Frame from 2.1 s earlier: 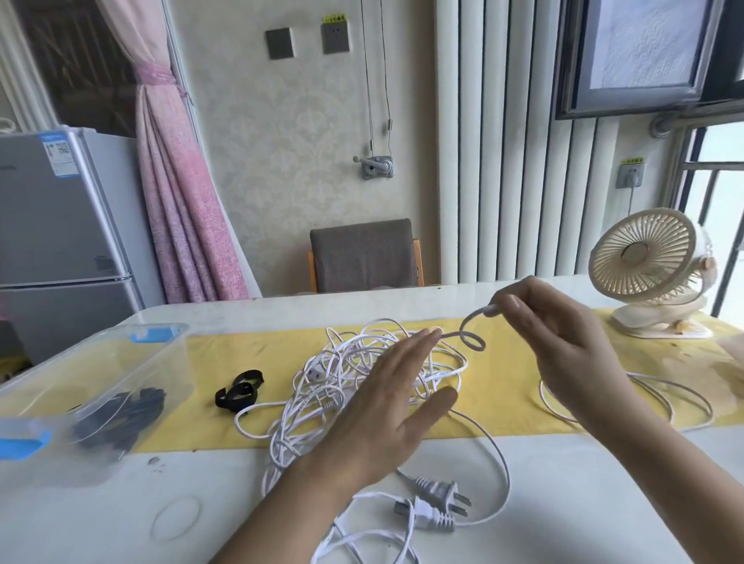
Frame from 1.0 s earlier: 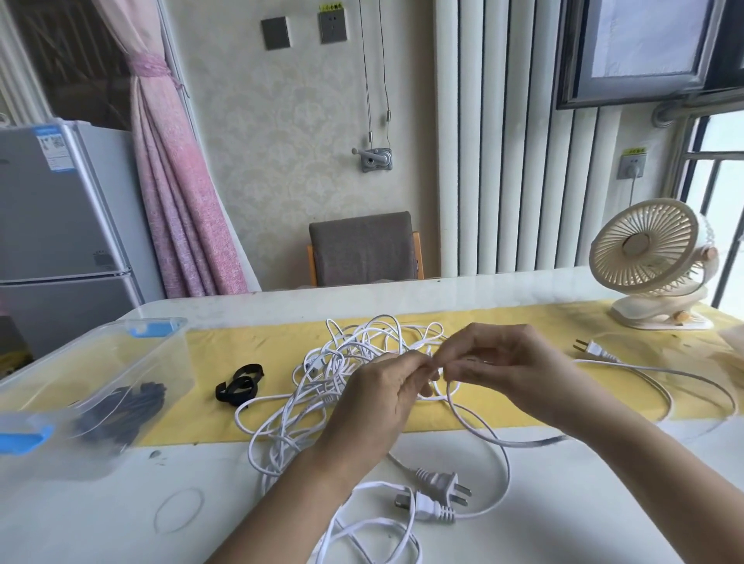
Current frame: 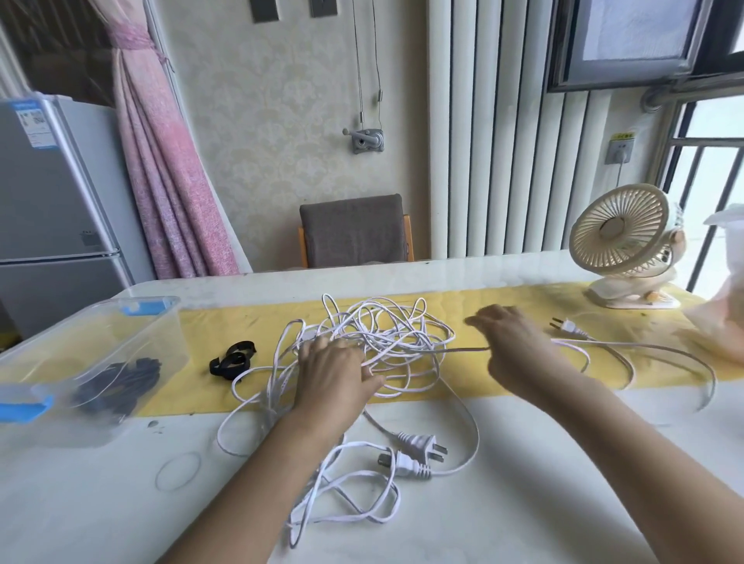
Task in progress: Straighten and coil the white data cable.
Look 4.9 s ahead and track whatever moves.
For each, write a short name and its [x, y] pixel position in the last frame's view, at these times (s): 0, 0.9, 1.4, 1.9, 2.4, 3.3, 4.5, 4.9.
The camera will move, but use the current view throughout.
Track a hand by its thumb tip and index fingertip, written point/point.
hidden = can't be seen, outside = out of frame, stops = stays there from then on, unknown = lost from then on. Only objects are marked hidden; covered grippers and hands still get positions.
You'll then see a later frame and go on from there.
white power cable: [558, 343] [553, 229] [575, 348] [562, 380] [452, 298] [466, 358] [537, 364] [591, 358]
tangled bunch of white cables: [355, 372] [324, 375] [334, 387] [341, 413] [320, 396] [333, 394] [333, 389] [306, 395]
left hand: [386, 369]/[362, 374] [279, 303]/[267, 315] [291, 334]/[319, 325] [342, 354]/[375, 305] [461, 362]/[444, 362] [436, 341]/[426, 375] [264, 307]/[262, 311] [367, 338]/[395, 318]
right hand: [503, 348]/[463, 321] [622, 214]/[602, 230] [507, 355]/[464, 311] [416, 374]/[407, 369] [461, 290]/[456, 302] [441, 363]/[444, 352] [570, 340]/[566, 328] [488, 359]/[484, 358]

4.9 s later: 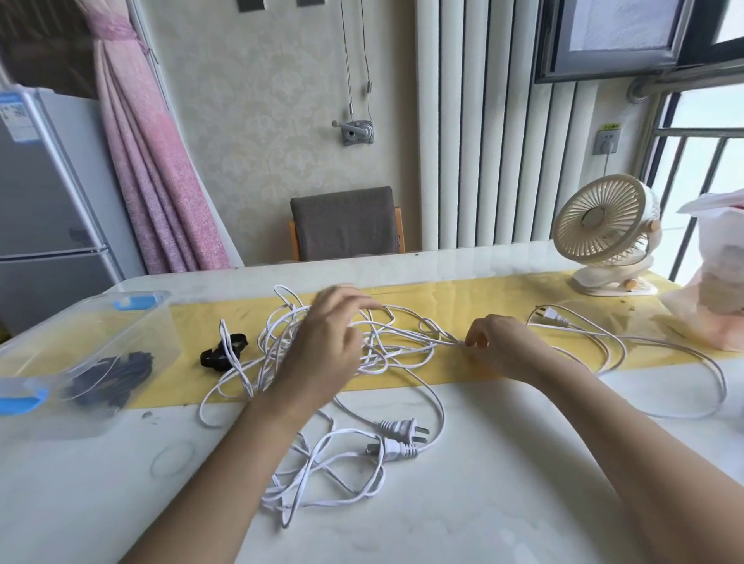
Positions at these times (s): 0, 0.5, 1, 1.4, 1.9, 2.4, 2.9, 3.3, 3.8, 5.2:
white power cable: [570, 343] [549, 352] [523, 366] [525, 364] [535, 356] [539, 356] [432, 294] [496, 263] [550, 356] [473, 335]
left hand: [354, 328]/[381, 308] [410, 326]/[393, 279] [373, 306]/[363, 309] [371, 310]/[370, 307] [365, 291]/[369, 324] [376, 296]/[386, 308] [368, 356]/[391, 372] [372, 302]/[362, 300] [382, 309]/[379, 333] [306, 281]/[294, 316]
right hand: [472, 346]/[469, 345] [429, 307]/[426, 308] [407, 326]/[381, 316] [391, 333]/[372, 322] [399, 325]/[391, 327] [407, 315]/[398, 315] [447, 293]/[439, 290] [546, 254]/[544, 244] [394, 317]/[397, 335] [468, 265]/[476, 279]

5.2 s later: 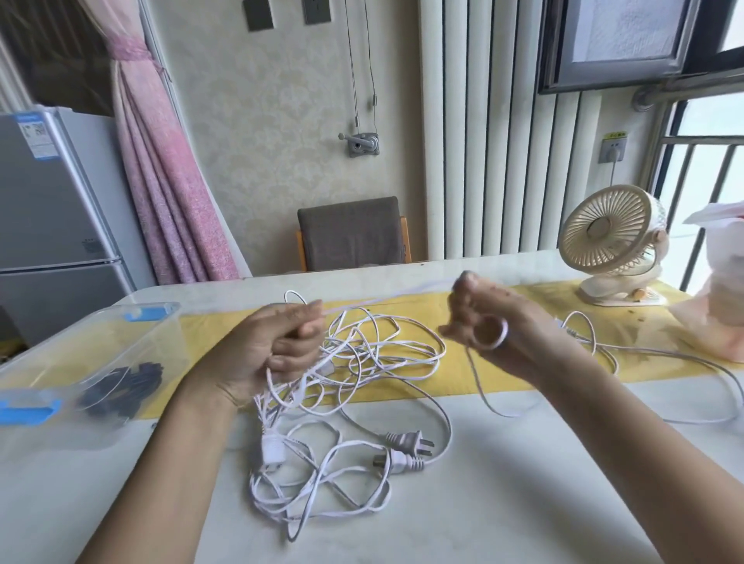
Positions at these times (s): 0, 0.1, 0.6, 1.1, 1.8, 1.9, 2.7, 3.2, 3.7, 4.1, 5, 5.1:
white power cable: [477, 349] [488, 251] [496, 264] [565, 360] [547, 363] [553, 366] [563, 371] [553, 373] [556, 371] [559, 380] [426, 311] [418, 308]
left hand: [311, 296]/[300, 329] [279, 276]/[279, 301] [255, 277]/[282, 274] [480, 403]/[497, 423] [390, 349]/[400, 371] [393, 332]/[399, 364] [432, 332]/[453, 361] [354, 284]/[374, 267] [292, 277]/[313, 265] [329, 288]/[357, 296] [402, 331]/[437, 361] [394, 326]/[449, 341]
right hand: [471, 278]/[480, 292] [528, 246]/[534, 261] [566, 255]/[552, 267] [591, 267]/[590, 274] [556, 316]/[537, 306] [547, 316]/[528, 289] [435, 322]/[413, 301] [432, 342]/[420, 311] [393, 379]/[381, 372] [370, 414]/[379, 416] [467, 286]/[464, 293] [467, 292]/[465, 299]

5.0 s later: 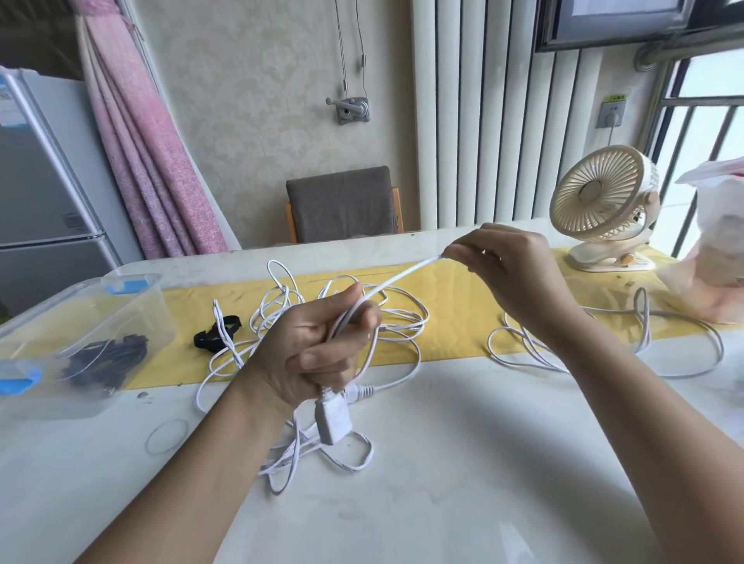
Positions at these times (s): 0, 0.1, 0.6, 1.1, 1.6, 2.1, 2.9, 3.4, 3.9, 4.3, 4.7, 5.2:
white power cable: [407, 273] [399, 270] [314, 315] [336, 292] [386, 320] [338, 288] [232, 254] [297, 277] [351, 331] [290, 295] [269, 284] [278, 267]
left hand: [380, 292]/[414, 320] [371, 286]/[427, 300] [324, 260]/[352, 244] [351, 298]/[368, 275] [386, 289]/[412, 358] unknown
right hand: [450, 248]/[448, 255] [451, 254]/[449, 262] [380, 357]/[371, 358] [359, 338]/[369, 344] [467, 226]/[457, 211] [465, 263]/[453, 252] [354, 361]/[357, 369] [402, 282]/[406, 273] [486, 213]/[482, 213] [456, 246]/[449, 243] [396, 321]/[389, 319] [350, 363]/[353, 371]

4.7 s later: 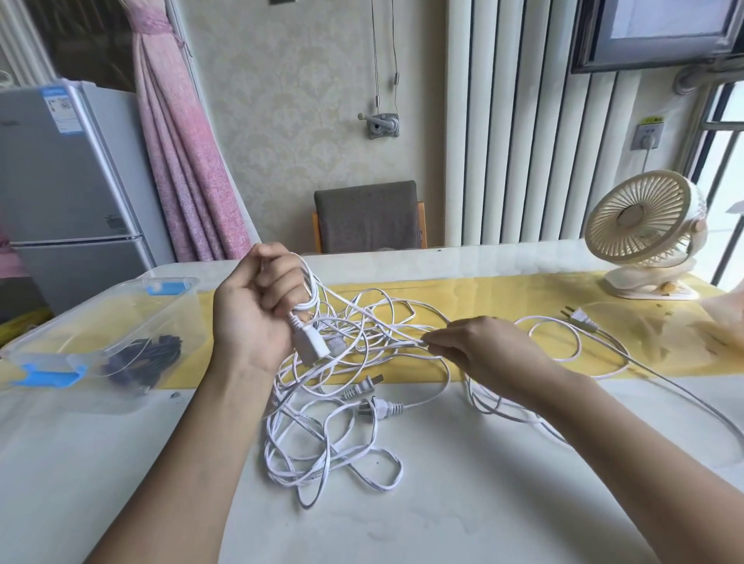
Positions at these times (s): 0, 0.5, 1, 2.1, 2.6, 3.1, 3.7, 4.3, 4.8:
white power cable: [308, 297] [318, 281] [371, 334] [378, 351] [302, 321] [329, 285] [374, 343] [339, 313] [353, 296]
left hand: [284, 245]/[282, 251] [346, 286]/[350, 290] [368, 300]/[337, 350] [389, 307]/[385, 330] [284, 271]/[274, 258] [356, 293]/[366, 300] [397, 306]/[375, 369] [336, 264]/[350, 259] [361, 267]/[385, 264]
right hand: [429, 340]/[420, 337] [386, 381]/[385, 388] [478, 279]/[479, 279] [517, 284]/[519, 288] [408, 354]/[401, 350] [390, 373]/[392, 380] [491, 263]/[476, 249] [412, 348]/[402, 342] [396, 363]/[392, 367]

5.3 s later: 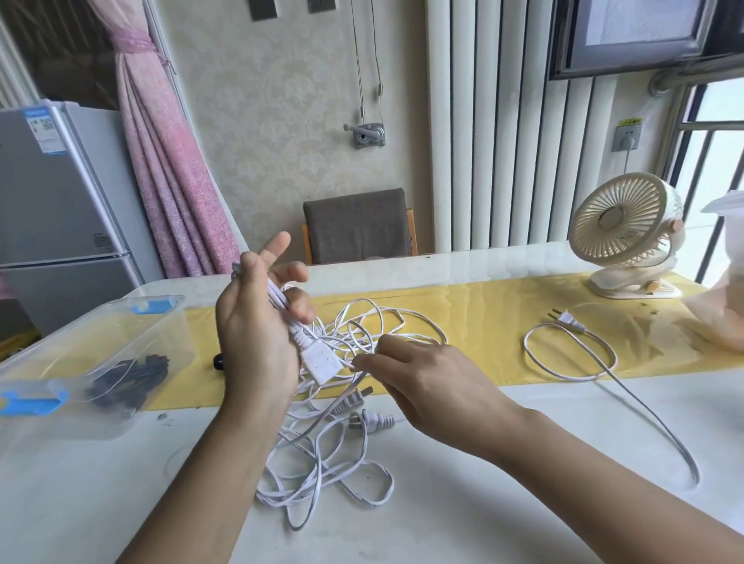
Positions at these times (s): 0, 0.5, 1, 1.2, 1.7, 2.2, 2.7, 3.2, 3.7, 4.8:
white power cable: [285, 308] [312, 295] [338, 371] [297, 351] [236, 300] [212, 272] [311, 312] [337, 382] [298, 313] [240, 300]
left hand: [252, 252]/[287, 239] [345, 301]/[352, 302] [344, 333]/[295, 385] [299, 293]/[263, 327] unknown
right hand: [389, 382]/[357, 368] [406, 353]/[391, 365] [552, 291]/[524, 287] [538, 306]/[521, 307] [464, 343]/[452, 362] [372, 399]/[393, 403] [412, 312]/[421, 310] [484, 268]/[468, 253] [446, 318]/[435, 312] [462, 340]/[465, 346]

